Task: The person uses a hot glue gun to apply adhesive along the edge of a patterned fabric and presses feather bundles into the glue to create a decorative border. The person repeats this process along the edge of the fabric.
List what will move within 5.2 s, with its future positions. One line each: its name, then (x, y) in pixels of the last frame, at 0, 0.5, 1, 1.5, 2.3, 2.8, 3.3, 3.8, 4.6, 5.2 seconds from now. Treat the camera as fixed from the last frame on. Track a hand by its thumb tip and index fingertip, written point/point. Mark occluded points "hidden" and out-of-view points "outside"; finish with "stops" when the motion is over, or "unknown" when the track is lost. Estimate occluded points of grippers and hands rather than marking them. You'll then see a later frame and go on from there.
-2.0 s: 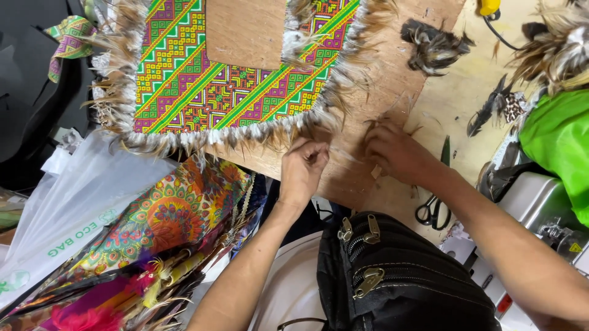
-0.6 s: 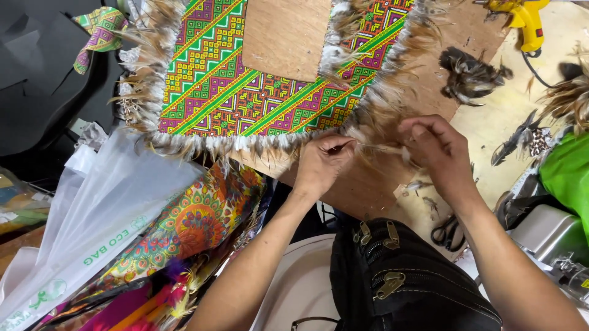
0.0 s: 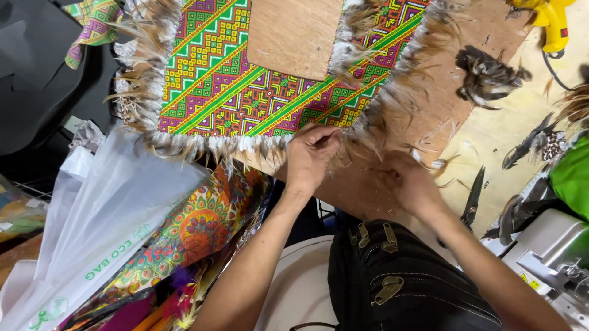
small brown feather tuft: (354, 140) (348, 169) (363, 178) (365, 167) (348, 90) (339, 85) (336, 83) (336, 83) (330, 83) (327, 85)
left hand: (339, 137)/(340, 130) (340, 177)/(344, 169) (360, 186)/(363, 177) (359, 170)/(359, 162) (334, 102)/(332, 95) (302, 75)/(305, 69) (319, 85)/(320, 74) (320, 80)/(322, 75) (313, 88)/(317, 88) (311, 89)/(313, 88)
right hand: (380, 178)/(377, 168) (367, 171)/(368, 167) (369, 180)/(366, 175) (373, 158)/(366, 157) (345, 102)/(342, 106) (336, 79)/(334, 85) (341, 80)/(341, 87) (340, 78)/(341, 84) (337, 76)/(334, 88) (329, 78)/(332, 87)

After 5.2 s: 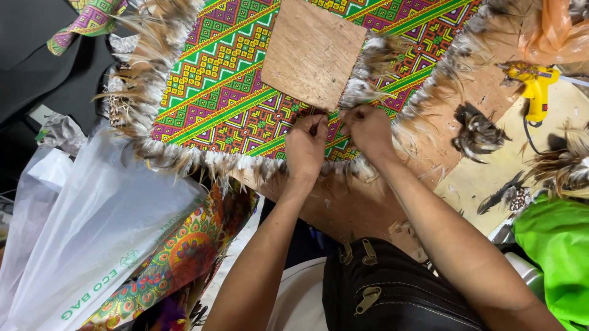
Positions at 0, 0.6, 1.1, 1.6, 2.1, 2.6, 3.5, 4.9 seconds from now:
yellow hot glue gun: (536, 85) (535, 82) (545, 115) (392, 110) (381, 105) (377, 106) (399, 95) hidden
small brown feather tuft: (337, 116) (356, 118) (356, 118) (359, 119) (357, 118) (360, 119) (365, 117) (360, 120)
left hand: (324, 119)/(324, 118) (313, 135)/(314, 130) (351, 143)/(346, 128) (350, 146)/(351, 120) (357, 148)/(356, 119) (360, 145)/(357, 121) (350, 147)/(353, 114) (347, 166)/(348, 143)
right hand: (343, 113)/(343, 120) (526, 101)/(531, 104) (526, 128)/(533, 110) (385, 118)/(394, 113) (373, 112)/(384, 112) (366, 118)/(381, 117) (387, 109)/(396, 99) outside

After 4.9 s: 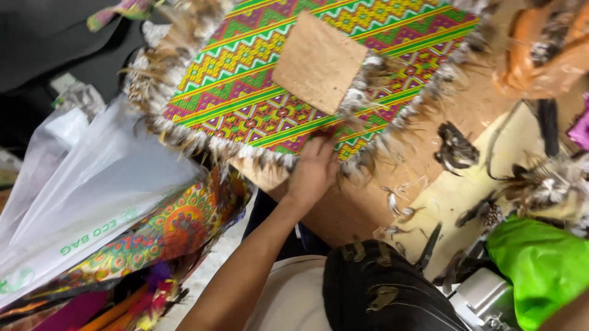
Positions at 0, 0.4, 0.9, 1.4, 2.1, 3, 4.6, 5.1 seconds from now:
yellow hot glue gun: hidden (495, 124) (488, 121) (488, 121) (488, 121) (413, 130) (575, 141) (476, 153)
small white and brown feather tuft: (394, 202) (394, 202) (394, 202) (388, 202) (363, 195) (330, 172) stops
left hand: (334, 161)/(336, 139) (315, 199)/(314, 195) (328, 234)/(322, 233) (356, 234)/(342, 238) (369, 193)/(366, 191) (329, 163)/(331, 160) (326, 157)/(327, 154) (332, 162)/(330, 158)
right hand: (552, 136)/(551, 138) (508, 121)/(502, 127) (476, 210)/(475, 208) (389, 208)/(398, 204) (471, 179)/(485, 182) (403, 145)/(404, 134) (556, 153)/(563, 160) (479, 157)/(476, 143)

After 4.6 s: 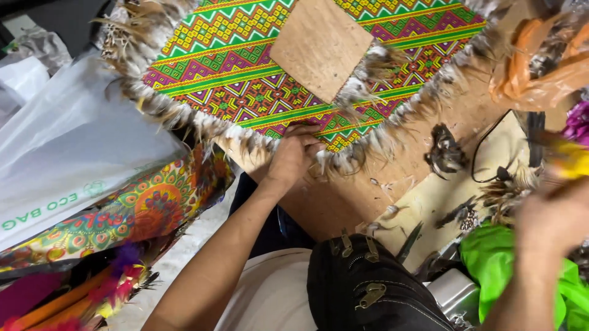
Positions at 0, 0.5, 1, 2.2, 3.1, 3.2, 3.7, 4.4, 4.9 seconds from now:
yellow hot glue gun: (569, 158) (472, 160) (446, 160) stops
small white and brown feather tuft: (322, 158) (330, 164) (353, 168) (316, 128) (319, 123) (319, 120) (328, 119) (319, 120) (319, 120)
left hand: (322, 146)/(323, 143) (330, 151)/(329, 148) (350, 159)/(349, 160) (311, 120)/(311, 118) (317, 124)/(319, 119) (316, 119)/(319, 115) (327, 117)/(329, 116) (319, 122)/(322, 118) (321, 121)/(323, 118)
right hand: (553, 168)/(555, 176) (476, 164)/(474, 149) (454, 168)/(461, 170) (332, 122)/(332, 128) (339, 110)/(340, 115) (340, 109)/(343, 115) (337, 119)/(336, 121) (341, 107)/(341, 108) (338, 109)/(341, 111)

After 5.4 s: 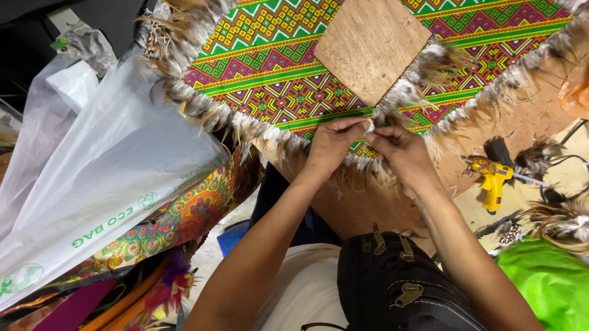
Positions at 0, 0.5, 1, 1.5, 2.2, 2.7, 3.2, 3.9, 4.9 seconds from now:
yellow hot glue gun: (492, 176) (492, 176) (492, 176) (492, 176) (492, 176) (492, 176) (492, 176) (492, 176) (503, 196)
small white and brown feather tuft: (370, 127) (381, 122) (381, 115) (378, 114) (384, 118) (387, 119) (381, 114) (387, 111) (384, 120)
small white feather: hidden (361, 121) (354, 117) hidden hidden hidden hidden hidden (314, 213)
left hand: (370, 125)/(370, 118) (363, 122)/(361, 119) (352, 117)/(353, 119) (365, 140)/(374, 135) (368, 143)/(377, 132) (359, 157)/(364, 148) (354, 164)/(357, 151) (350, 165)/(350, 157) (309, 214)/(303, 217)
right hand: (372, 137)/(374, 133) (389, 140)/(390, 139) (384, 121)/(385, 120) (382, 118)/(381, 117) (404, 145)/(408, 146) (406, 149)/(405, 137) (384, 135)/(380, 118) (398, 145)/(384, 130) (487, 209)/(494, 197)

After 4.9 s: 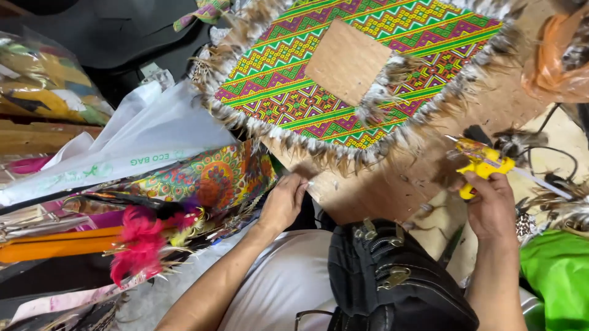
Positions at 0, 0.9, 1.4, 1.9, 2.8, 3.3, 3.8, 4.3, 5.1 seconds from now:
yellow hot glue gun: (482, 164) (385, 106) (380, 101) (387, 103) (488, 153) (496, 155) (499, 159) (468, 167) (454, 144)
dark brown feather bundle: (517, 144) (517, 144) (517, 144) (517, 144) (517, 144) (517, 144) (517, 144) (517, 144) (542, 136)
small white feather: (309, 185) (300, 174) (303, 172) (329, 143) (355, 120) (359, 119) (360, 115) stops
left hand: (305, 184)/(301, 190) (297, 175)/(297, 177) (301, 173)/(301, 174) (328, 145)/(330, 144) (353, 117)/(351, 126) (354, 116)/(349, 126) (358, 102)/(351, 122) (395, 145)/(394, 151) (459, 168)/(454, 151)
right hand: (466, 173)/(471, 163) (380, 111)/(392, 113) (375, 107)/(388, 111) (379, 106)/(392, 113) (488, 157)/(484, 168) (497, 159)/(492, 169) (499, 164)/(491, 165) (467, 174)/(468, 172) (552, 145)/(557, 131)

